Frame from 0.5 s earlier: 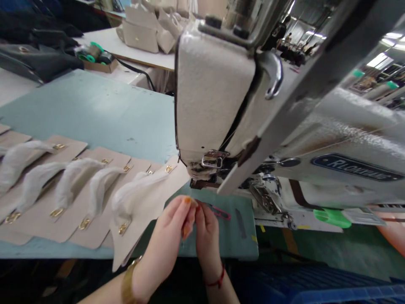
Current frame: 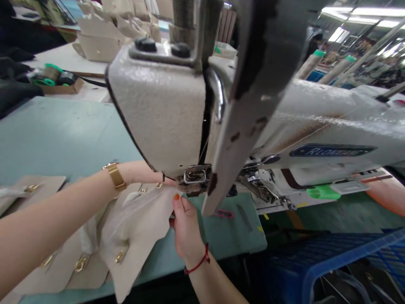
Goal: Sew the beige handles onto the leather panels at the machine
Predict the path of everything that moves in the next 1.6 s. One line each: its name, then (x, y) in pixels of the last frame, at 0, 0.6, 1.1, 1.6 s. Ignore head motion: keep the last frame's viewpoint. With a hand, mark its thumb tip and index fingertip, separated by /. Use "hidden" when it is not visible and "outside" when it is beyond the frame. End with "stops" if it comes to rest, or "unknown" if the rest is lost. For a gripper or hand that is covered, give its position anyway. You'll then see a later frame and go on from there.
beige leather panel with wrapped handle: (139, 228) (174, 258) (174, 251) (172, 259)
right hand: (174, 196)/(167, 207) (183, 199)/(189, 213) (189, 227)/(195, 244) (186, 228)/(188, 246)

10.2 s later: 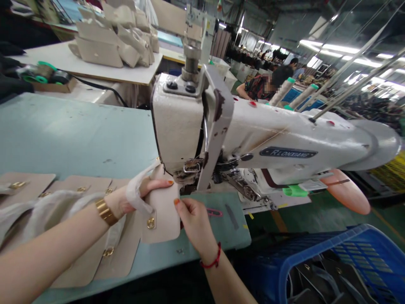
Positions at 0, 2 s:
beige leather panel with wrapped handle: (158, 203) (168, 200)
right hand: (176, 199)/(179, 218) (190, 196)/(184, 205)

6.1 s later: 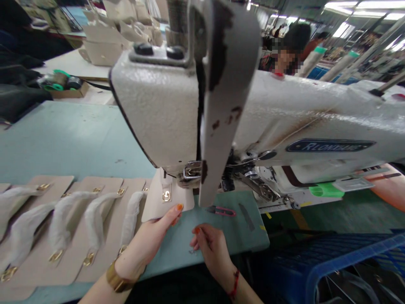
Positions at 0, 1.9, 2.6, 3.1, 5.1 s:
beige leather panel with wrapped handle: (168, 193) (147, 191) (155, 190) (135, 203) (146, 193)
left hand: (178, 206)/(180, 212) (185, 188)/(180, 184) (155, 199)/(152, 191) (176, 204)/(176, 186) unknown
right hand: (198, 229)/(191, 236) (198, 233)/(194, 247) (179, 189)/(174, 205) (185, 191)/(183, 206) (187, 183)/(180, 200)

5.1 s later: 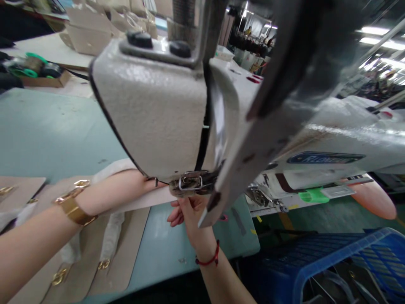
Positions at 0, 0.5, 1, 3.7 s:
beige leather panel with wrapped handle: (133, 199) (131, 196) (107, 201) (165, 270)
right hand: (180, 188)/(171, 206) (177, 190)/(169, 206) (179, 226)/(172, 245) (178, 203)/(185, 221)

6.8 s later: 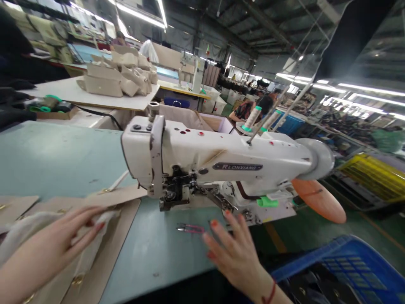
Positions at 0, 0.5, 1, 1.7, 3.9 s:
beige leather panel with wrapped handle: hidden (102, 254) (102, 261) (102, 278) (102, 278)
right hand: (219, 243)/(210, 230) outside outside outside outside

